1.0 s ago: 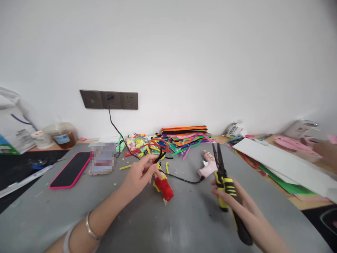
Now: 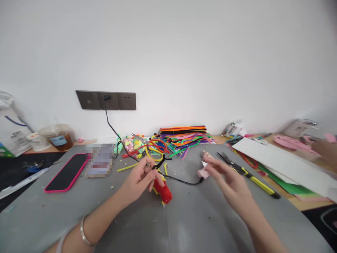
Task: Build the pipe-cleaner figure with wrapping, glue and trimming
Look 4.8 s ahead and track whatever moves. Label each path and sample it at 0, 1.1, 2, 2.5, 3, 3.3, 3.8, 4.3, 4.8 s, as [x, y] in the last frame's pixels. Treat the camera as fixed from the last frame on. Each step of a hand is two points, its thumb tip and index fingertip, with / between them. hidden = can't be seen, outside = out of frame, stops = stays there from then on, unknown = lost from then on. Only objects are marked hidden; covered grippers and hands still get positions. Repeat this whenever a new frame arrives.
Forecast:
red and yellow pipe-cleaner figure: [162, 188] [162, 188] [162, 188] [162, 188] [162, 188] [162, 188] [160, 184] [161, 178] [169, 166]
black pipe-cleaner piece: [160, 163] [172, 163] [193, 158] [192, 153] [174, 163] [170, 167] [174, 184] [174, 180] [182, 173]
black pipe-cleaner piece: [164, 160] [159, 161] [177, 162] [181, 160] stops
left hand: [158, 168]/[152, 170] [156, 168]/[149, 164] [153, 166]/[153, 164] [155, 167]/[153, 167] [149, 160]/[152, 162] [147, 158]/[149, 159] [149, 161]/[148, 180] [146, 160]/[148, 176] [166, 184]/[163, 164]
right hand: [208, 167]/[203, 162] [170, 165]/[165, 161] [184, 154]/[184, 155] [187, 155]/[181, 154] [172, 165]/[165, 162] [168, 168]/[166, 176] [158, 187]/[173, 191] [164, 185]/[176, 188] [167, 179]/[176, 179]

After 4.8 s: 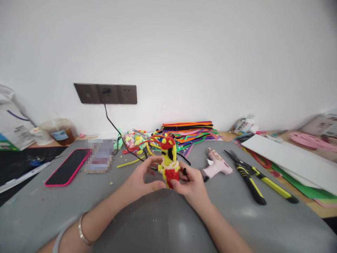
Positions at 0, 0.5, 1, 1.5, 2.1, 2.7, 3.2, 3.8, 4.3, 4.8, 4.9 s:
red and yellow pipe-cleaner figure: [170, 164] [158, 167] [160, 167] [160, 167] [160, 169] [160, 170] stops
black pipe-cleaner piece: [185, 171] [182, 170] [187, 166] [179, 167] [176, 166] [170, 170] [163, 170] [168, 171] [182, 193] [182, 190] [182, 190]
left hand: [166, 183]/[164, 161] [162, 183]/[160, 168] [164, 182]/[163, 166] [159, 175]/[155, 151] [158, 178]/[153, 148] [152, 160]/[157, 150] [153, 160]/[157, 152] [152, 160]/[158, 154] [150, 156]/[150, 153] stops
right hand: [167, 177]/[177, 178] [169, 175]/[172, 171] [192, 161]/[183, 165] [177, 163]/[178, 166] [178, 165]/[171, 166] [173, 172]/[167, 170] [165, 178]/[156, 175] [171, 172]/[170, 173] [185, 191]/[186, 199] [210, 169]/[205, 167] [206, 169]/[202, 169]

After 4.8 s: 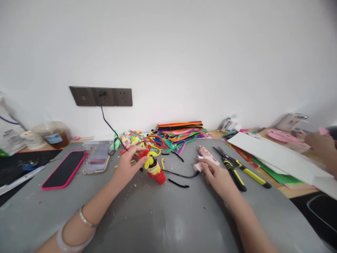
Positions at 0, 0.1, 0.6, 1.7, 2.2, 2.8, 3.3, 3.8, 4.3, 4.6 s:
pink glue gun: [207, 158] [207, 158] [220, 146] [197, 162] [190, 166] [181, 170] [183, 170] [179, 172] [179, 170] [176, 168]
left hand: [147, 155]/[145, 153] [148, 156]/[147, 152] [148, 156]/[148, 152] [145, 165]/[154, 152] [143, 162]/[153, 151] [144, 166]/[153, 151] [147, 167]/[150, 154] [148, 163]/[149, 153] [150, 164]/[149, 155] [151, 164]/[148, 156]
right hand: [200, 164]/[196, 163] [197, 164]/[194, 165] [204, 162]/[202, 159] [194, 175]/[183, 172] [185, 175]/[183, 186] [178, 180]/[176, 176] [181, 178]/[179, 182] [178, 178]/[178, 181] [178, 178]/[174, 181] [176, 174]/[184, 192]

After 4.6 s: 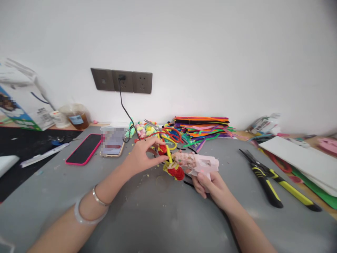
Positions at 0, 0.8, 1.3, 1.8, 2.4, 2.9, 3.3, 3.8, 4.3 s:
pink glue gun: [199, 165] [197, 163] [197, 163] [197, 162] [200, 167] [203, 169] [205, 169] [207, 171] [208, 171]
left hand: [168, 157]/[165, 147] [165, 156]/[162, 148] [164, 152]/[163, 150] [164, 153]/[163, 151] [163, 152]/[165, 148] [160, 151]/[167, 149] [161, 151]/[168, 150] [161, 153]/[170, 150] [160, 154]/[170, 152]
right hand: [196, 172]/[201, 192] [194, 172]/[198, 191] [195, 172]/[197, 188] [196, 170]/[192, 182] [196, 175]/[204, 196] [200, 177]/[211, 199] [203, 176]/[212, 198] [204, 178]/[208, 193] [206, 178]/[216, 197]

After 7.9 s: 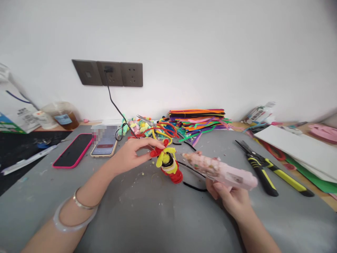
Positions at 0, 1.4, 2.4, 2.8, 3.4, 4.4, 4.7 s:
pink glue gun: [221, 173] [223, 161] stops
black pipe-cleaner piece: [194, 188] [189, 182] [177, 143] [175, 148] [174, 161] [181, 169] [180, 171]
left hand: [154, 152]/[163, 150] [154, 153]/[160, 147] [152, 155]/[163, 146] [157, 163]/[163, 143] [157, 163]/[163, 143] [166, 166]/[169, 143] [170, 167]/[168, 144]
right hand: [210, 181]/[207, 181] [197, 189]/[193, 194] [177, 144]/[180, 149] [175, 149]/[180, 155] [172, 164]/[178, 167] [175, 164]/[177, 171] [176, 166]/[177, 173]

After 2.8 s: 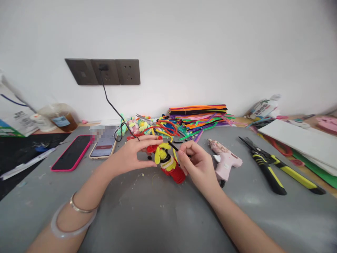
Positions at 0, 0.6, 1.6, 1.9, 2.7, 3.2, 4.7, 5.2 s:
black pipe-cleaner piece: [175, 148] [174, 162] [182, 169] [182, 172] [183, 171] [183, 168] [186, 170] [187, 168]
left hand: [156, 164]/[162, 143] [157, 163]/[163, 142] [167, 167]/[168, 143] [170, 168]/[168, 144] [169, 164]/[166, 142] [169, 163]/[167, 142] [166, 156]/[152, 146] [166, 154]/[158, 144]
right hand: [175, 150]/[180, 155] [173, 164]/[179, 167] [176, 165]/[178, 172] [177, 167]/[178, 175] [179, 167]/[175, 170] [178, 165]/[174, 167] [180, 165]/[178, 169] [180, 164]/[179, 167]

